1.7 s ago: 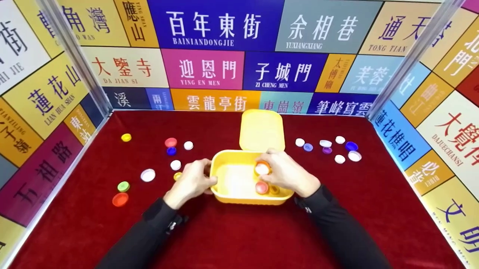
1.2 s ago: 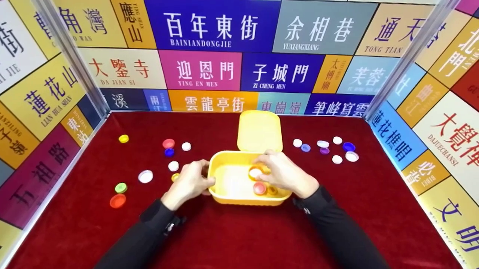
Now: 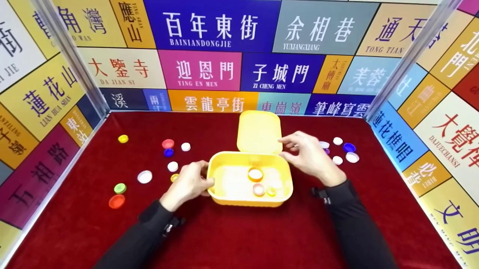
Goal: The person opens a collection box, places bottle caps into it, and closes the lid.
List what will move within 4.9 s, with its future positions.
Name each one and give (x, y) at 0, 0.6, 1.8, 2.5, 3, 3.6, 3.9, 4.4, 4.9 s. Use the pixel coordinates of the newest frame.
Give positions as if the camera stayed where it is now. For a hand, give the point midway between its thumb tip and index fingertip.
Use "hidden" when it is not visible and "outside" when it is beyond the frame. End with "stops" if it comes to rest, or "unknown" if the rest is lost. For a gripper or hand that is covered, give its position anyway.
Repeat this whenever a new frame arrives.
wide white bottle cap: (352, 157) hidden (351, 156) (348, 154) (336, 146) (292, 152) (274, 163) (269, 170) (270, 175)
right hand: (283, 145) (326, 140) (349, 151) (348, 148) (334, 140) (291, 147) (274, 160) (268, 169) (268, 168)

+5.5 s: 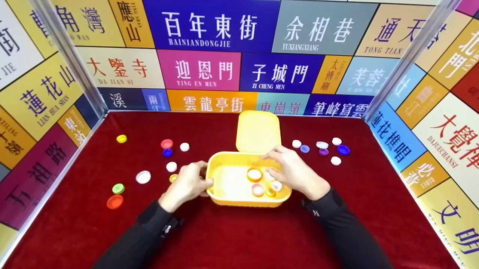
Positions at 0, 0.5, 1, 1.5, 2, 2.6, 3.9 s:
translucent white bottle cap: (322, 144) (322, 144) (322, 144) (321, 144) (321, 143) (315, 141) (262, 176)
right hand: (269, 161) (285, 144) (315, 132) (320, 137) (320, 138) (312, 136) (261, 174)

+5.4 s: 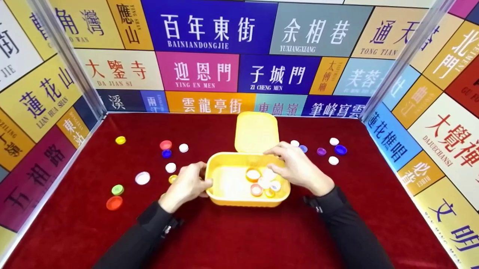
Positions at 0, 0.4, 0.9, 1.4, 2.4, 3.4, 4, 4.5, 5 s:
small white bottle cap: (295, 143) (295, 143) (295, 143) (294, 144) (292, 142) (261, 160) (245, 182) stops
right hand: (270, 157) (282, 144) (293, 138) (293, 139) (291, 138) (260, 157) (252, 175) (253, 171) (256, 166)

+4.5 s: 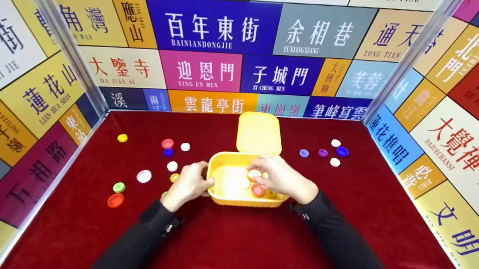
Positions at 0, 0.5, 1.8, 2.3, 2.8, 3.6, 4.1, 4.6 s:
light blue bottle cap: (304, 153) (304, 153) (304, 153) (304, 153) (305, 153) (304, 154) (295, 148) (274, 157)
right hand: (255, 171) (258, 166) (297, 141) (302, 148) (302, 151) (303, 151) (293, 145) (272, 156)

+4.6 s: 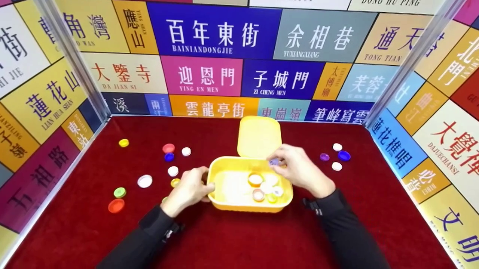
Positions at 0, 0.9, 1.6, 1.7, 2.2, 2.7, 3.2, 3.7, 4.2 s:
light blue bottle cap: (275, 162) (270, 177) stops
purple bottle cap: (324, 157) (324, 157) (324, 157) (324, 157) (324, 157) (324, 157) (324, 158) (323, 160) (315, 153)
right hand: (273, 160) (266, 171) (274, 161) (277, 157) (298, 145) (317, 146) (321, 154) (323, 158) (314, 150)

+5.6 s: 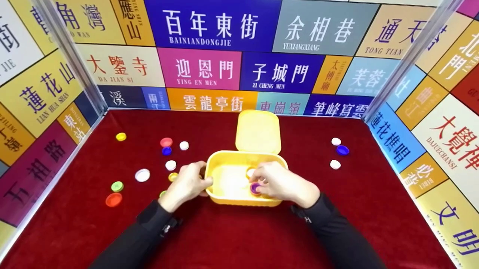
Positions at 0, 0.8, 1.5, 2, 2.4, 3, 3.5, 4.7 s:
small white bottle cap: (336, 141) (336, 141) (336, 141) (336, 141) (334, 142) (332, 143) (332, 144) (284, 152)
right hand: (258, 182) (262, 175) (280, 151) (305, 135) (328, 127) (333, 138) (332, 139) (283, 148)

